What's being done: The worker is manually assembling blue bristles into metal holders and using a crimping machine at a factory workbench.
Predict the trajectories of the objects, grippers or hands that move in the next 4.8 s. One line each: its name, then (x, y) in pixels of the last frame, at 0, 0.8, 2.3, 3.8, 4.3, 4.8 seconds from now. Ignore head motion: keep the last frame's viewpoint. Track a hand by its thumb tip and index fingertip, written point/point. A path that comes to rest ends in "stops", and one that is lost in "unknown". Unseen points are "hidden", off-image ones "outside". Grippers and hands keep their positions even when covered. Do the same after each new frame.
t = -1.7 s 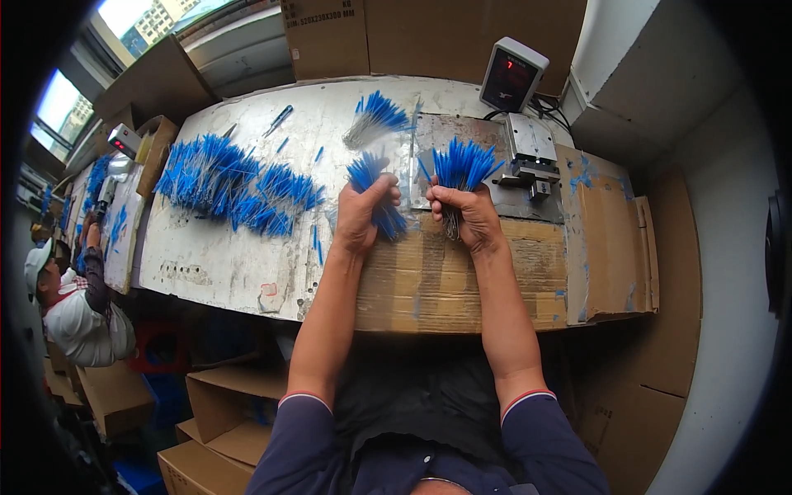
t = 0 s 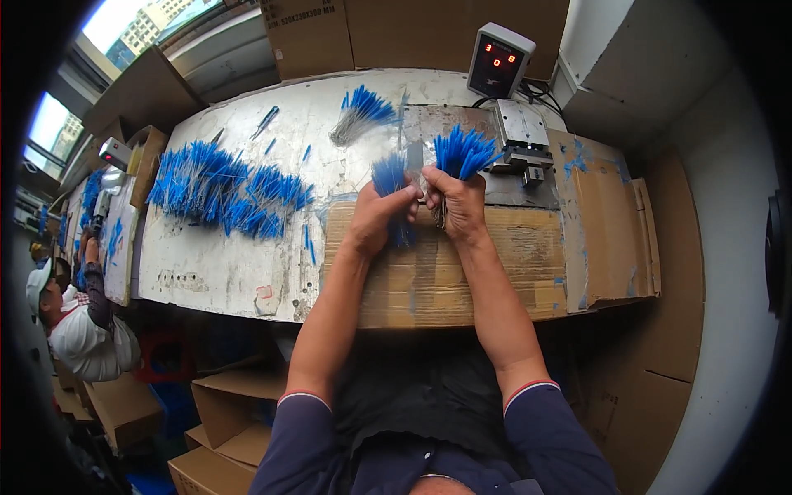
thick bundle of blue-tipped metal pins: (458, 168) (477, 167) (407, 198) (439, 179) (433, 154) (474, 148)
thin bundle of blue-tipped metal pins: (395, 198) (377, 194) (358, 196) (377, 193) (386, 205) (377, 196)
left hand: (413, 189)/(411, 182) (383, 169)/(385, 169) (379, 180)/(379, 180) (379, 173)/(387, 163) (402, 192)/(410, 187) (398, 186)/(398, 179)
right hand: (423, 171)/(426, 172) (451, 161)/(452, 160) (407, 203)/(407, 191) (406, 185)/(407, 183) (406, 157)/(411, 160) (441, 141)/(447, 143)

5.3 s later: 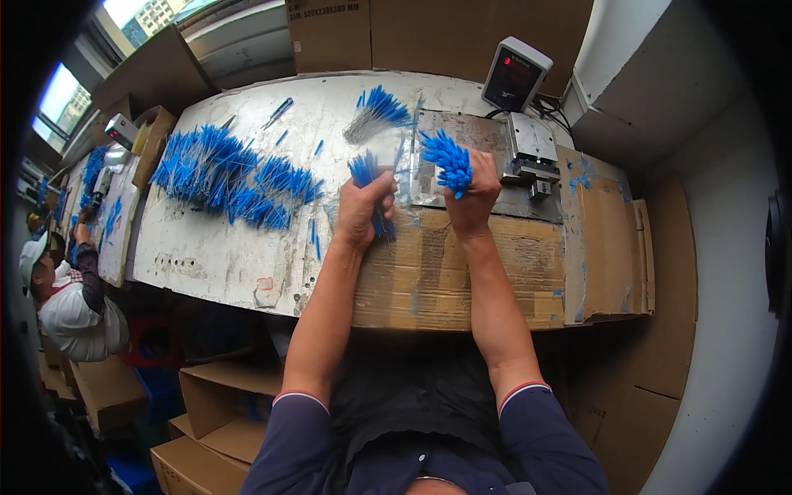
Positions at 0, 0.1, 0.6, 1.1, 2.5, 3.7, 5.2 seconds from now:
thick bundle of blue-tipped metal pins: (450, 166) (422, 182) (445, 164) (454, 165) (447, 165) (460, 166) (516, 167)
thin bundle of blue-tipped metal pins: (372, 192) (374, 189) (368, 188) (385, 194) (396, 201) (396, 197) (380, 189)
left hand: (390, 173)/(390, 172) (391, 175)/(391, 174) (385, 171)/(384, 165) (406, 181)/(407, 174) (413, 199)/(421, 200) (413, 192)/(414, 183) (399, 179)/(398, 173)
right hand: (448, 158)/(452, 151) (423, 172)/(430, 163) (431, 174)/(432, 175) (417, 165)/(414, 166) (417, 170)/(419, 169) (428, 166)/(434, 166) (492, 151)/(490, 151)

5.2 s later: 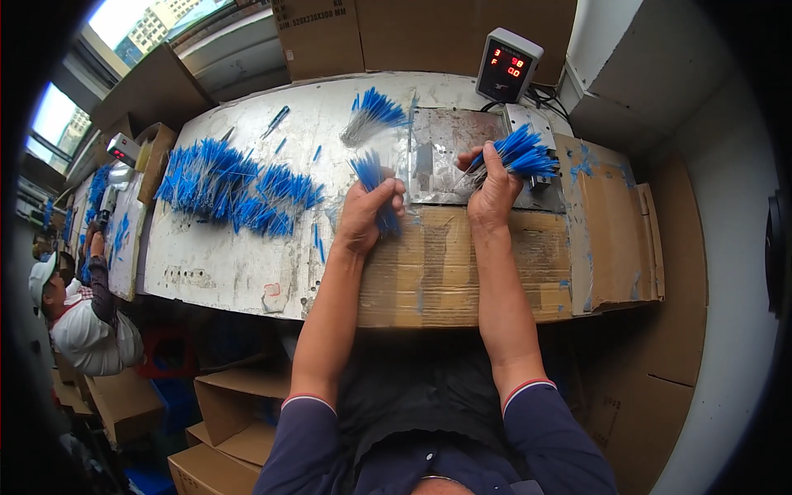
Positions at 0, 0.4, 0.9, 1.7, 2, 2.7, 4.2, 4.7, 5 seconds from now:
thick bundle of blue-tipped metal pins: (510, 158) (441, 161) (447, 163) (453, 161) (468, 158) (495, 163) (468, 165) (464, 164) (475, 157)
thin bundle of blue-tipped metal pins: (376, 191) (369, 186) (389, 190) (401, 189) (393, 189) (364, 185) (363, 186) (358, 184) (348, 184)
left hand: (394, 180)/(394, 174) (384, 174)/(385, 165) (410, 185)/(408, 179) (419, 189)/(419, 187) (406, 179)/(408, 180) (373, 172)/(373, 168) (391, 175)/(397, 176) (387, 175)/(391, 173) (371, 170)/(373, 172)
right hand: (484, 144)/(482, 145) (417, 173)/(419, 166) (417, 170)/(423, 163) (421, 168)/(425, 162) (437, 160)/(443, 159) (468, 152)/(469, 157) (440, 163)/(443, 165) (437, 162)/(438, 165) (447, 158)/(446, 159)

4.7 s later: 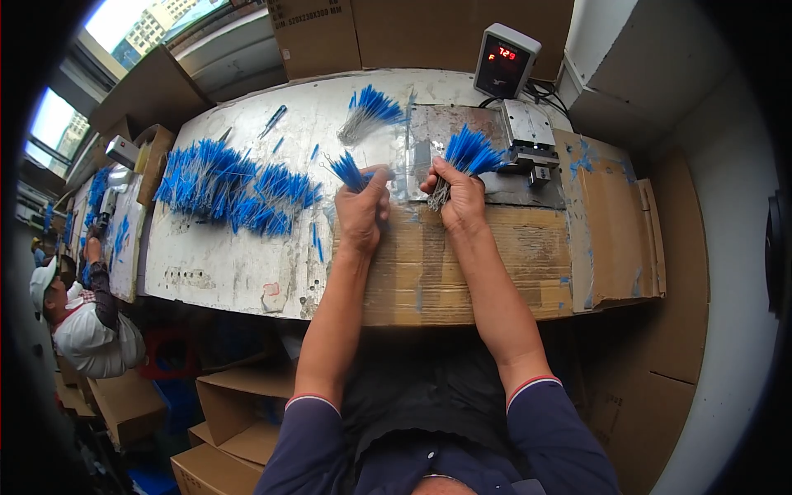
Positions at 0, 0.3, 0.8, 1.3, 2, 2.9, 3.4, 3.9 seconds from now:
thick bundle of blue-tipped metal pins: (463, 161) (474, 153) (437, 164) (430, 165) (439, 170) (446, 162) (457, 158) (453, 159)
thin bundle of blue-tipped metal pins: (356, 182) (347, 182) (352, 178) (387, 184) (374, 179) (412, 213) (414, 203) (419, 206)
left hand: (385, 173)/(389, 171) (369, 168)/(371, 169) (366, 164)/(375, 162) (379, 166)/(403, 177) (394, 180)/(393, 180) (427, 228)/(430, 227) (425, 216)/(432, 202) (425, 223)/(435, 207)
right hand: (436, 159)/(437, 162) (446, 155)/(445, 155) (409, 177)/(412, 174) (401, 175)/(403, 171) (425, 169)/(435, 156) (415, 179)/(420, 159) (428, 164)/(436, 158) (426, 175)/(433, 164)

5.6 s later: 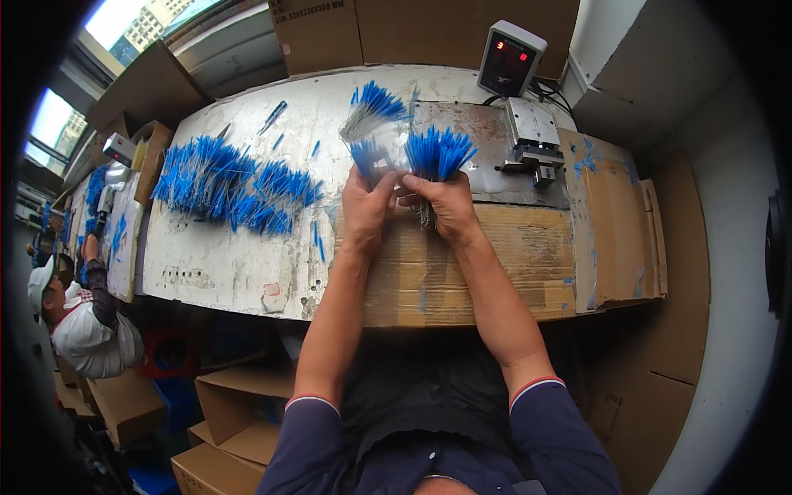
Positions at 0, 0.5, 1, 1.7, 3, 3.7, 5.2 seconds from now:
thick bundle of blue-tipped metal pins: (436, 167) (447, 163) (449, 161) (440, 172) (432, 168) (425, 169) (452, 157)
thin bundle of blue-tipped metal pins: (369, 168) (379, 170) (393, 178) (376, 173) (359, 172) (370, 175) (402, 180)
left hand: (393, 172)/(386, 163) (382, 170)/(397, 170) (407, 185)/(414, 190) (394, 180)/(396, 181) (380, 167)/(388, 162) (392, 171)/(399, 160) (413, 193)/(423, 197)
right hand: (407, 175)/(408, 169) (418, 167)/(420, 165) (416, 169)/(419, 165) (433, 166)/(439, 153) (405, 176)/(407, 170) (396, 186)/(398, 168) (420, 166)/(426, 153)

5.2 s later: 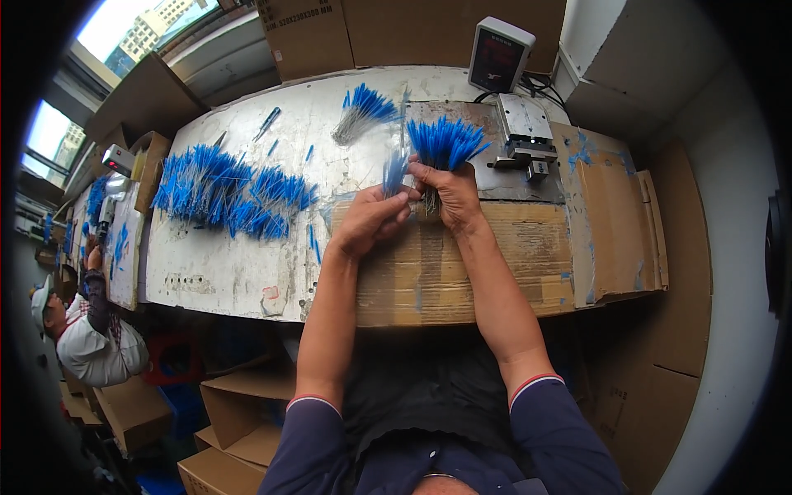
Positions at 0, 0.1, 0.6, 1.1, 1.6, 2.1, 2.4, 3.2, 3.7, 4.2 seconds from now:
thick bundle of blue-tipped metal pins: (442, 156) (441, 156) (461, 152) (392, 199) (460, 152) (445, 161) (493, 151) (423, 172) (415, 171) (408, 179)
thin bundle of blue-tipped metal pins: (394, 181) (394, 181) (376, 169) (368, 165) (378, 172) (403, 184) (399, 179) (336, 178) (348, 172) (362, 169)
left hand: (405, 194)/(416, 197) (405, 195)/(415, 199) (394, 181)/(400, 178) (387, 190)/(391, 185) (390, 185)/(396, 181) (390, 194)/(396, 181) (387, 193)/(392, 181) (350, 169)/(366, 157) (370, 170)/(382, 158) (393, 190)/(391, 159)
right hand: (411, 167)/(416, 153) (411, 167)/(416, 154) (429, 153)/(433, 150) (396, 198)/(394, 188) (428, 159)/(432, 147) (413, 168)/(422, 160) (456, 144)/(464, 141) (395, 178)/(396, 175) (392, 184)/(389, 168) (379, 200)/(382, 172)

